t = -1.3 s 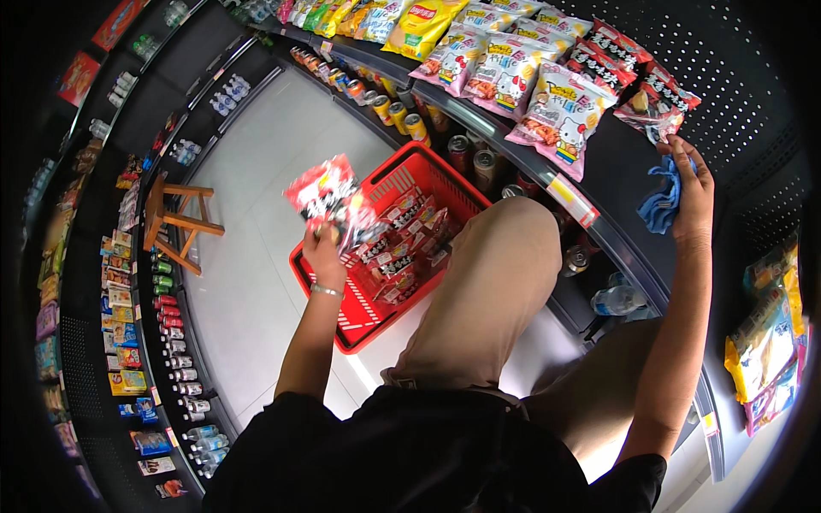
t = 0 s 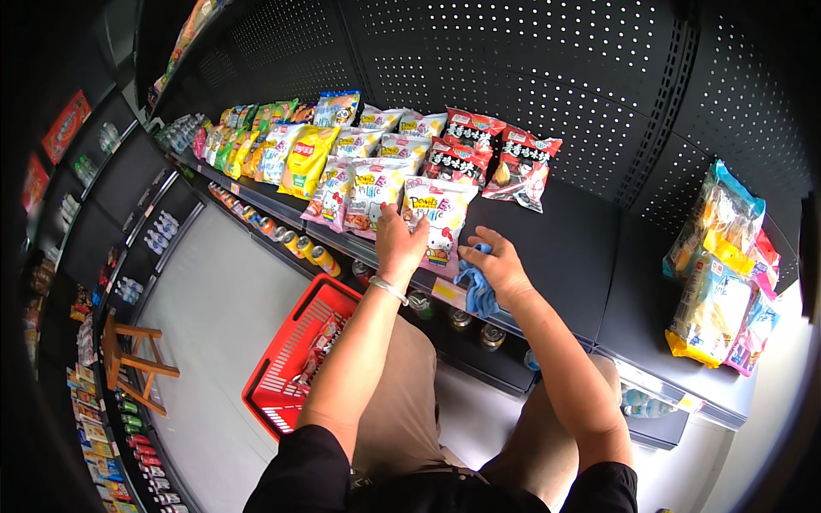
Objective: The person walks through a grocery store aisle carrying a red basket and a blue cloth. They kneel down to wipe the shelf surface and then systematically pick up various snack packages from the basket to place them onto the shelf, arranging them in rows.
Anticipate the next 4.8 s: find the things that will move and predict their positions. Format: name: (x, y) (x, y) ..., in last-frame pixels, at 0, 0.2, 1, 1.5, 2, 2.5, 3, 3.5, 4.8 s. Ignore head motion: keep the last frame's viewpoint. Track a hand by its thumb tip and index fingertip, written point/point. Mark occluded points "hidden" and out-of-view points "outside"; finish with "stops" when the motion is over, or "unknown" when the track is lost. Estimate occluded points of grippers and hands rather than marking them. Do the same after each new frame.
blue cloth: (480, 285) (470, 285) (494, 284) (513, 276) (541, 260) (534, 239) (545, 251) (559, 262) (539, 263)
pink and white Hello Kitty snack bag: (435, 223) (437, 223) (292, 298) (308, 347) stops
red and black snack bag: (522, 168) (522, 168) (522, 168) (522, 168) (522, 168) (521, 171) (541, 177) (551, 189) (291, 400)
left hand: (425, 219)/(396, 207) (419, 215)/(403, 214) (273, 289)/(280, 290) (285, 318)/(276, 314) (502, 191)/(493, 176) (511, 194)/(488, 169) (522, 182)/(513, 182) (535, 193)/(529, 194) (260, 395)/(253, 397)
right hand: (463, 251)/(477, 231) (453, 251)/(471, 232) (477, 238)/(474, 227) (500, 228)/(497, 222) (545, 220)/(547, 210) (543, 208)/(552, 192) (543, 203)/(547, 205) (558, 205)/(568, 201) (522, 217)/(519, 210)

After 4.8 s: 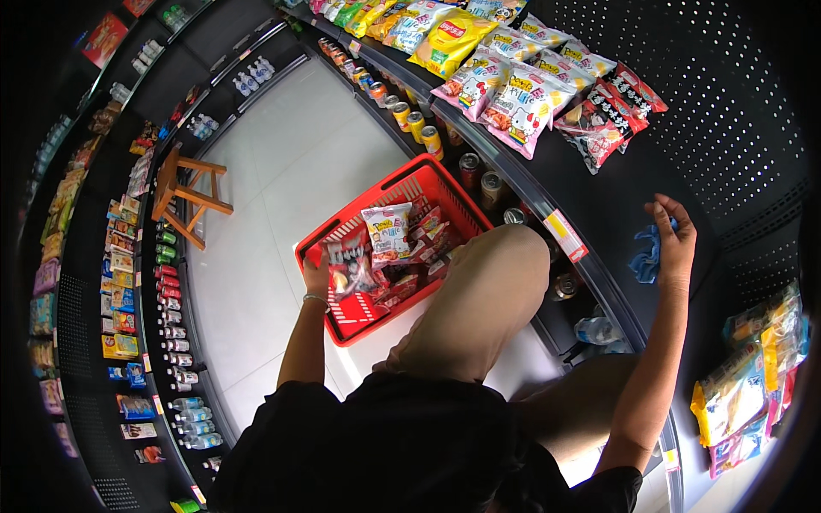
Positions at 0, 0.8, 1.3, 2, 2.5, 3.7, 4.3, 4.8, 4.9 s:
blue cloth: (648, 253) (640, 254) (606, 222) (614, 229) (608, 232) (618, 236) (635, 232) (638, 232) (631, 228)
red and black snack bag: (599, 126) (599, 126) (599, 126) (617, 182) (519, 156) hidden hidden hidden hidden
red and black snack bag: (634, 92) (634, 92) (634, 92) (634, 92) (634, 92) (634, 92) (648, 152) (662, 158) (650, 146)
left hand: (320, 252)/(310, 251) (356, 249)/(347, 252) (548, 151)/(543, 118) (610, 151)/(605, 140) (503, 138)/(507, 135) (579, 145)/(578, 119) (631, 131)/(607, 106) (641, 173)/(639, 148) (636, 166)/(628, 142)
right hand: (655, 203)/(654, 194) (645, 211)/(649, 205) (622, 182)/(628, 179) (627, 183)/(630, 180) (606, 191)/(609, 167) (627, 194)/(628, 186) (652, 195)/(665, 194) (653, 195)/(664, 194) (644, 190)/(654, 181)

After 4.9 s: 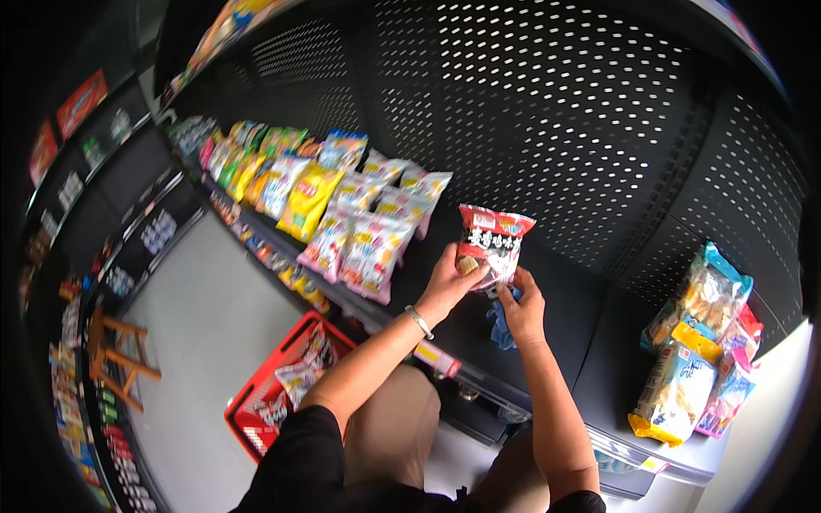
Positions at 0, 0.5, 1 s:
blue cloth: (502, 322) (483, 337) (499, 333)
red and black snack bag: (491, 246) (261, 337) hidden
left hand: (486, 267)/(474, 248) (266, 349)/(260, 343) (272, 403)/(254, 396)
right hand: (502, 284)/(512, 270) (473, 297)/(474, 282) (494, 291)/(492, 279)

